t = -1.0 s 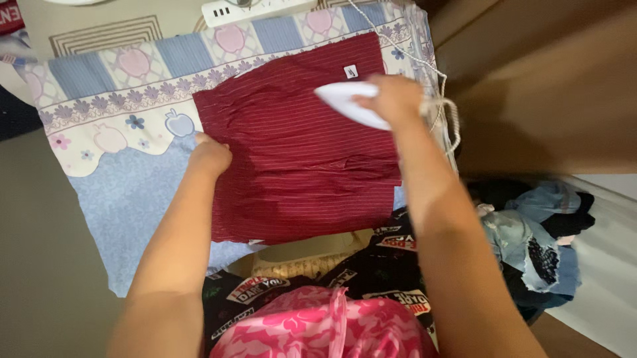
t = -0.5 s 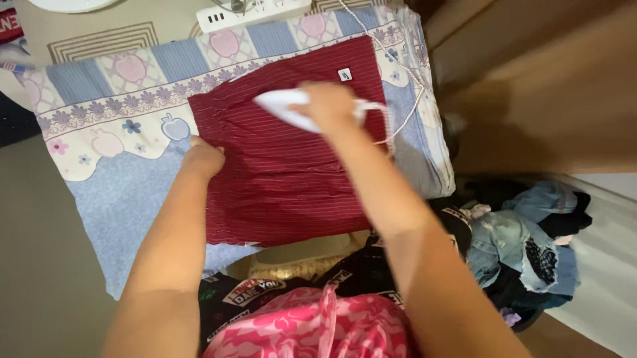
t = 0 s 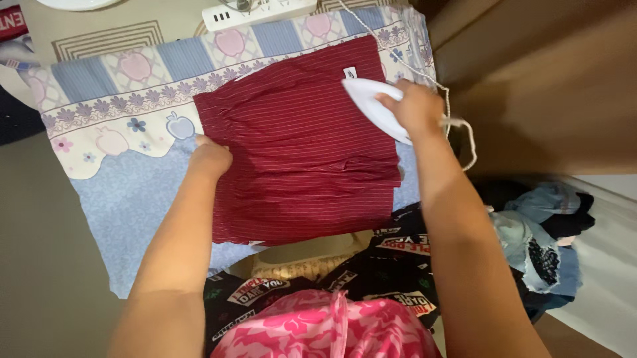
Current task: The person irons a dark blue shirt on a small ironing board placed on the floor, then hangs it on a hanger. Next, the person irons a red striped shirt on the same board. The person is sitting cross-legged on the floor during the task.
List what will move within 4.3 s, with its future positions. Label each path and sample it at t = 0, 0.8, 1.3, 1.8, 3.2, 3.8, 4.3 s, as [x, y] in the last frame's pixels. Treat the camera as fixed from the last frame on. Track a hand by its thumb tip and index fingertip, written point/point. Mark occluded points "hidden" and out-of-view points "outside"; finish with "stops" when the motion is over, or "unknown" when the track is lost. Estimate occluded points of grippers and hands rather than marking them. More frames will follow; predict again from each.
white electric iron: [386, 107] [372, 82] [316, 96] [380, 81] [323, 157] [323, 151] [399, 139]
left hand: [226, 147]/[192, 137] [226, 148]/[194, 137] [227, 148]/[197, 141] [228, 148]/[195, 139] [229, 151]/[198, 140] [229, 153]/[198, 140] [229, 146]/[209, 140]
right hand: [375, 99]/[394, 87] [361, 73]/[381, 62] [301, 97]/[312, 76] [368, 72]/[386, 62] [306, 173]/[310, 150] [304, 170]/[311, 150] [381, 141]/[393, 122]

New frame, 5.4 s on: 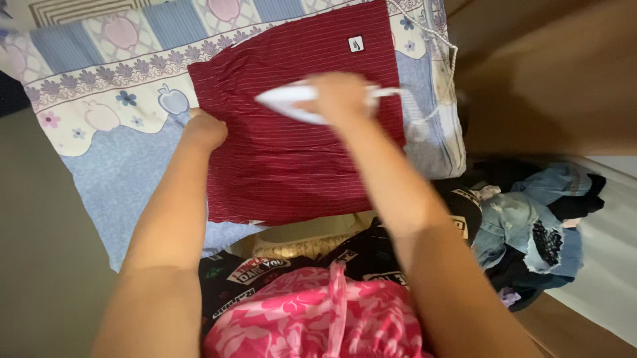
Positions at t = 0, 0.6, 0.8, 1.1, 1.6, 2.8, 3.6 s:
white electric iron: [311, 102] [370, 85] [307, 102] [342, 120] [402, 109] [459, 158] [459, 158]
crumpled blue denim garment: [490, 245] [490, 245] [490, 245] [490, 245] [490, 245] [513, 297] [495, 292]
left hand: [222, 123]/[185, 114] [222, 121]/[185, 111] [224, 120]/[204, 118] [224, 120]/[190, 110] [221, 114]/[182, 101] [508, 287]/[526, 280] [476, 258]/[485, 251]
right hand: [298, 109]/[308, 85] [354, 86]/[371, 64] [303, 115]/[307, 92] [335, 129]/[345, 107] [415, 114]/[425, 86] [482, 289]/[497, 282] [486, 295]/[506, 292]

